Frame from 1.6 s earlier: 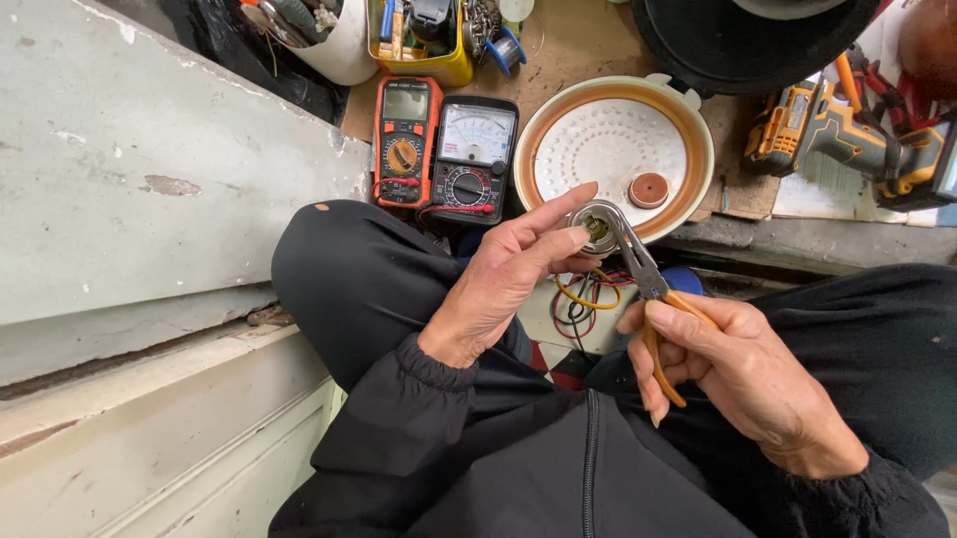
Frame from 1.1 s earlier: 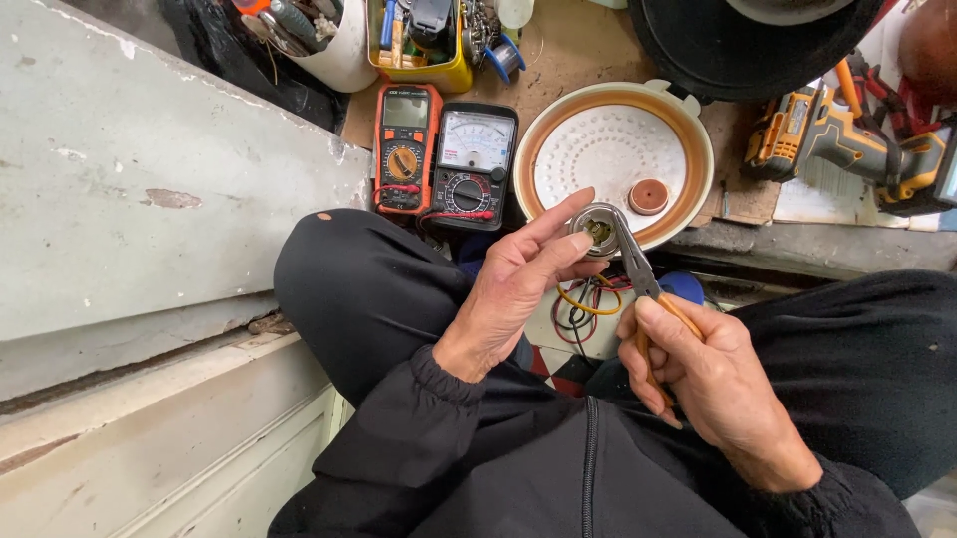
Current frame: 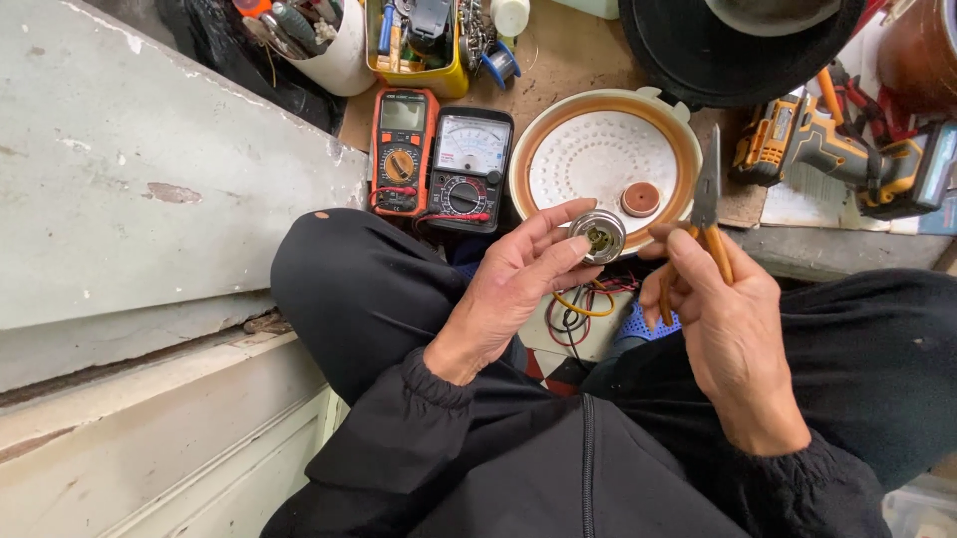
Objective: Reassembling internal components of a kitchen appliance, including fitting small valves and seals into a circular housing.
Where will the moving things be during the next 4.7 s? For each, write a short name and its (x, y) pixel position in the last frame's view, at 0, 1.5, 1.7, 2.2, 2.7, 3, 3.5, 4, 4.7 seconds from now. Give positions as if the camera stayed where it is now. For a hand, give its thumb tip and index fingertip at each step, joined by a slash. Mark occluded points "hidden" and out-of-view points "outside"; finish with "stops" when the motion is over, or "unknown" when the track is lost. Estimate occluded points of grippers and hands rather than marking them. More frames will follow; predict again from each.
orange-handled needle-nose pliers: (706, 218) (665, 251) (657, 275) (628, 283) (628, 282) (626, 291) (631, 283) (624, 281) (643, 290)
metal thermostat core with spring: (598, 238) (564, 208) (568, 213) (567, 217) (571, 216) (576, 225) (580, 229) stops
shiny metal housing cup: (600, 236) (565, 207) (570, 212) (568, 218) (572, 217) (578, 225) (580, 229) stops
left hand: (580, 248)/(596, 203) (552, 224)/(552, 181) (554, 227)/(560, 184) (550, 224)/(560, 187) (556, 225)/(564, 184) (563, 233)/(573, 191) (567, 237)/(576, 194) stops
right hand: (682, 241)/(655, 239) (656, 270)/(621, 277) (651, 294)/(614, 296) (630, 306)/(597, 318) (631, 308)/(597, 315) (636, 317)/(595, 325) (640, 303)/(604, 322) (628, 297)/(597, 319) (654, 308)/(625, 339)

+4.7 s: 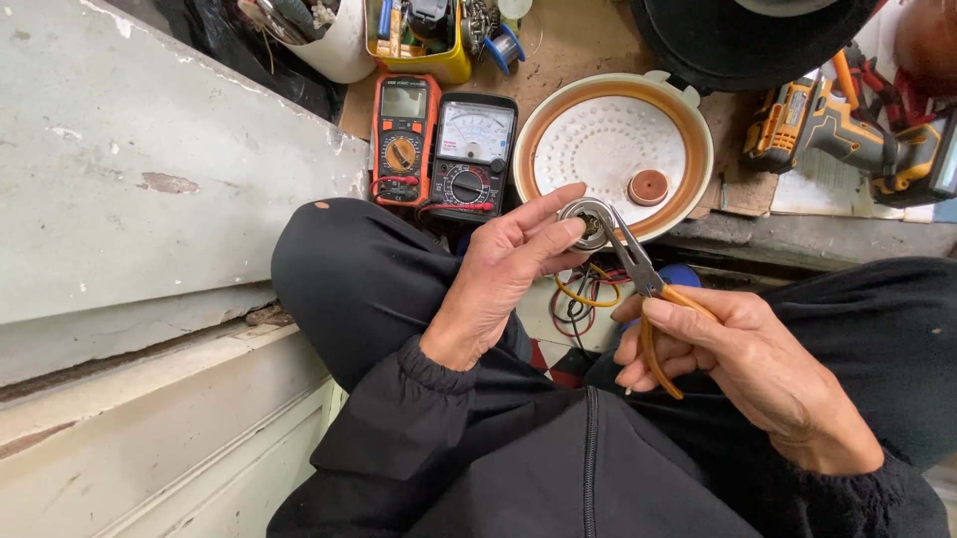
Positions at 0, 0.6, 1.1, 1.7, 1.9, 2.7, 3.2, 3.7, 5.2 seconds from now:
orange-handled needle-nose pliers: (648, 282) (644, 277) (635, 277) (635, 277) (636, 275) (642, 269) (643, 265) (709, 192) (705, 178)
metal thermostat core with spring: (588, 226) (589, 225) (592, 222) (593, 223) (593, 223) (596, 221) (596, 215) (591, 200) (638, 197)
shiny metal housing cup: (589, 226) (589, 225) (592, 220) (593, 223) (593, 223) (596, 221) (596, 215) (607, 202) (534, 232)
left hand: (572, 232)/(583, 187) (573, 232)/(582, 190) (574, 232)/(584, 189) (574, 235)/(585, 191) (574, 235)/(585, 191) (579, 233)/(590, 189) (581, 229)/(589, 184) (568, 208)/(588, 174) (537, 173)/(555, 181)
right hand: (659, 301)/(628, 332) (650, 296)/(621, 328) (638, 296)/(624, 336) (639, 295)/(602, 316) (639, 291)/(612, 320) (643, 289)/(628, 325) (640, 281)/(621, 319) (658, 240)/(653, 196) (649, 222)/(668, 180)

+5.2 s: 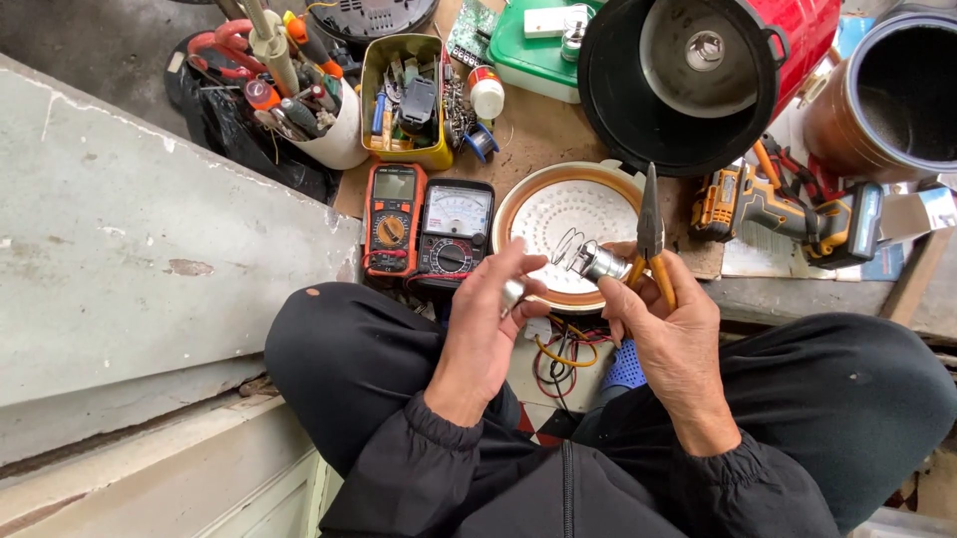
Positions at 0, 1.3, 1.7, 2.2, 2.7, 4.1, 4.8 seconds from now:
orange-handled needle-nose pliers: (650, 247) (641, 253) (641, 254) (755, 211) (800, 282) (775, 259) (775, 259)
metal thermostat core with spring: (598, 263) (593, 271) (597, 271) (598, 248) (535, 220) (587, 246) (583, 240)
shiny metal housing cup: (511, 294) (559, 323) (561, 324) (539, 298) (509, 287) (553, 301) (526, 274)
left hand: (511, 245)/(528, 249) (582, 285)/(574, 248) (585, 285)/(573, 247) (556, 251)/(563, 232) (499, 231)/(522, 233) (576, 266)/(576, 234) (582, 265)/(569, 225)
right hand: (608, 284)/(621, 248) (618, 286)/(611, 260) (621, 283)/(611, 258) (757, 254)/(711, 250) (786, 293)/(799, 280) (609, 257)/(597, 229) (612, 255)/(597, 224)

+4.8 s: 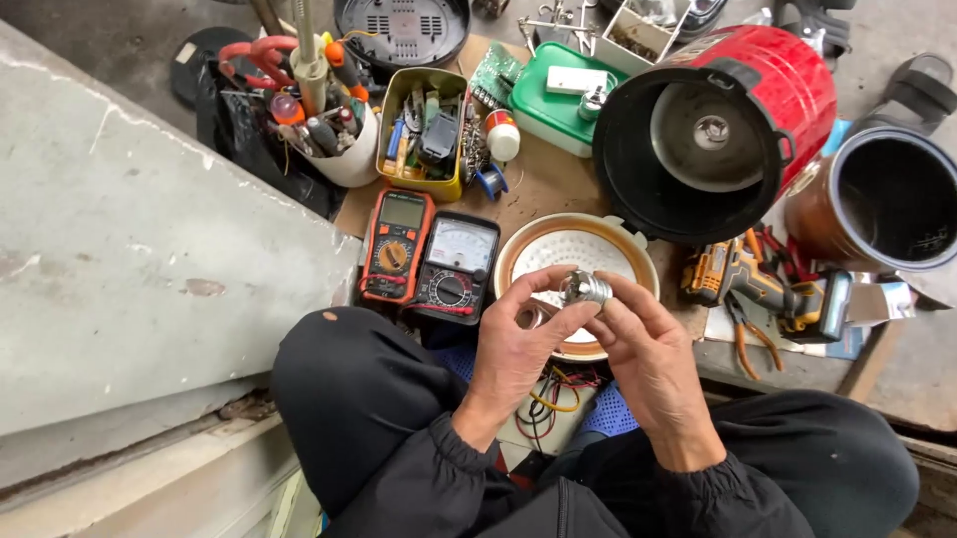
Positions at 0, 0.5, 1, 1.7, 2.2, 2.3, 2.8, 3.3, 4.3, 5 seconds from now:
metal thermostat core with spring: (588, 290) (637, 294) (641, 298) (650, 310) (669, 329) (669, 332) (632, 363) (710, 374) (869, 166) (854, 168)
shiny metal housing cup: (529, 317) (529, 301) (536, 294) (545, 292) (574, 302) (578, 301) (605, 314) (680, 315) (874, 113) (852, 117)
left hand: (588, 317)/(576, 273) (506, 272)/(540, 260) (508, 265)/(551, 265) (578, 303)/(556, 271) (600, 315)/(575, 270) (602, 319)/(575, 267) (626, 346)/(605, 272) (706, 334)/(691, 264) (713, 186)/(715, 171) (707, 199)/(700, 182)
right hand: (614, 307)/(600, 273) (667, 304)/(651, 277) (674, 305)/(652, 280) (685, 303)/(654, 283) (686, 296)/(665, 301) (687, 296)/(656, 304) (633, 314)/(604, 333) (708, 317)/(677, 330) (908, 111)/(876, 106) (882, 113)/(853, 116)

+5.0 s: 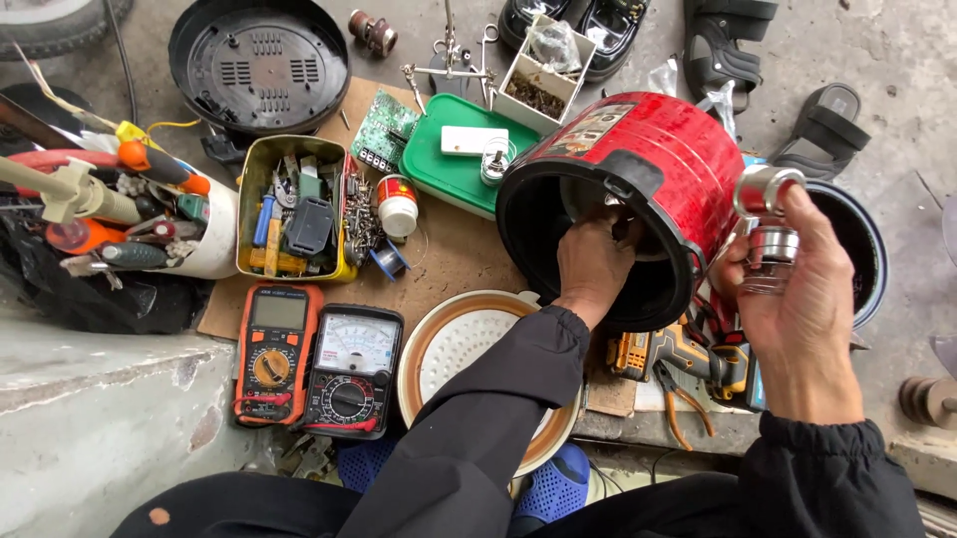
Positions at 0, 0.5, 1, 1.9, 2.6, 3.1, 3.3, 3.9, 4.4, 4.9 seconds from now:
metal thermostat core with spring: (770, 251) (768, 256) (802, 277) (629, 444) (576, 455) (573, 449) (571, 438) (564, 432) (563, 439) (563, 441)
shiny metal housing cup: (767, 190) (761, 193) (802, 211) (591, 384) (537, 404) (520, 403) (529, 399) (528, 392) (529, 399) (528, 401)
shiny metal housing cup: hidden hidden (554, 323) (474, 422) (474, 409) (472, 406) (476, 410) stops
left hand: (623, 244)/(616, 223) (613, 241)/(601, 232) (527, 354)/(540, 329) (450, 458)/(467, 416) (457, 438)/(462, 408) (455, 431)/(463, 403) (459, 436)/(466, 405) (463, 429)/(468, 403) stops
right hand: (800, 192)/(768, 186) (796, 196)/(764, 196) (841, 209)/(804, 203) (630, 386)/(597, 379) (568, 393)/(543, 382) (562, 392)/(538, 366) (563, 391)/(538, 361) (554, 385)/(539, 376) stops

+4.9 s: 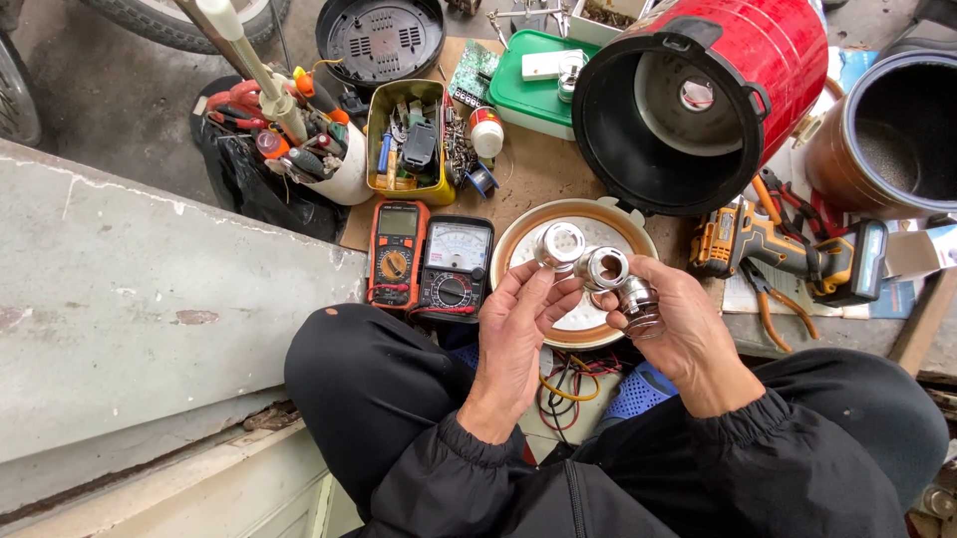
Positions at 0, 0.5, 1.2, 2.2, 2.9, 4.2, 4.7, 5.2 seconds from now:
metal thermostat core with spring: (639, 300) (637, 302) (654, 294) (643, 330) (642, 345) (627, 335) hidden hidden
shiny metal housing cup: (604, 269) (603, 269) (625, 259) (619, 290) (621, 311) (603, 304) (576, 225) (559, 235)
shiny metal housing cup: (561, 245) (559, 245) (514, 242) (515, 235) (540, 166) hidden (535, 85) (514, 137)
silver cylindrical thermostat: (568, 84) (568, 84) (568, 84) (568, 84) (568, 84) (572, 93) (567, 87) (553, 119)
left hand: (548, 269)/(553, 262) (547, 270)/(551, 261) (513, 259)/(514, 257) (517, 231)/(506, 223) (551, 174)/(541, 150) (562, 112)/(589, 72) (553, 100)/(549, 71) (526, 150)/(522, 113)
right hand: (622, 254)/(612, 255) (623, 256)/(610, 256) (645, 247)/(635, 249) (644, 278)/(619, 274) (648, 303)/(627, 305) (625, 293)/(616, 298) (566, 243)/(567, 239) (549, 267)/(554, 242)

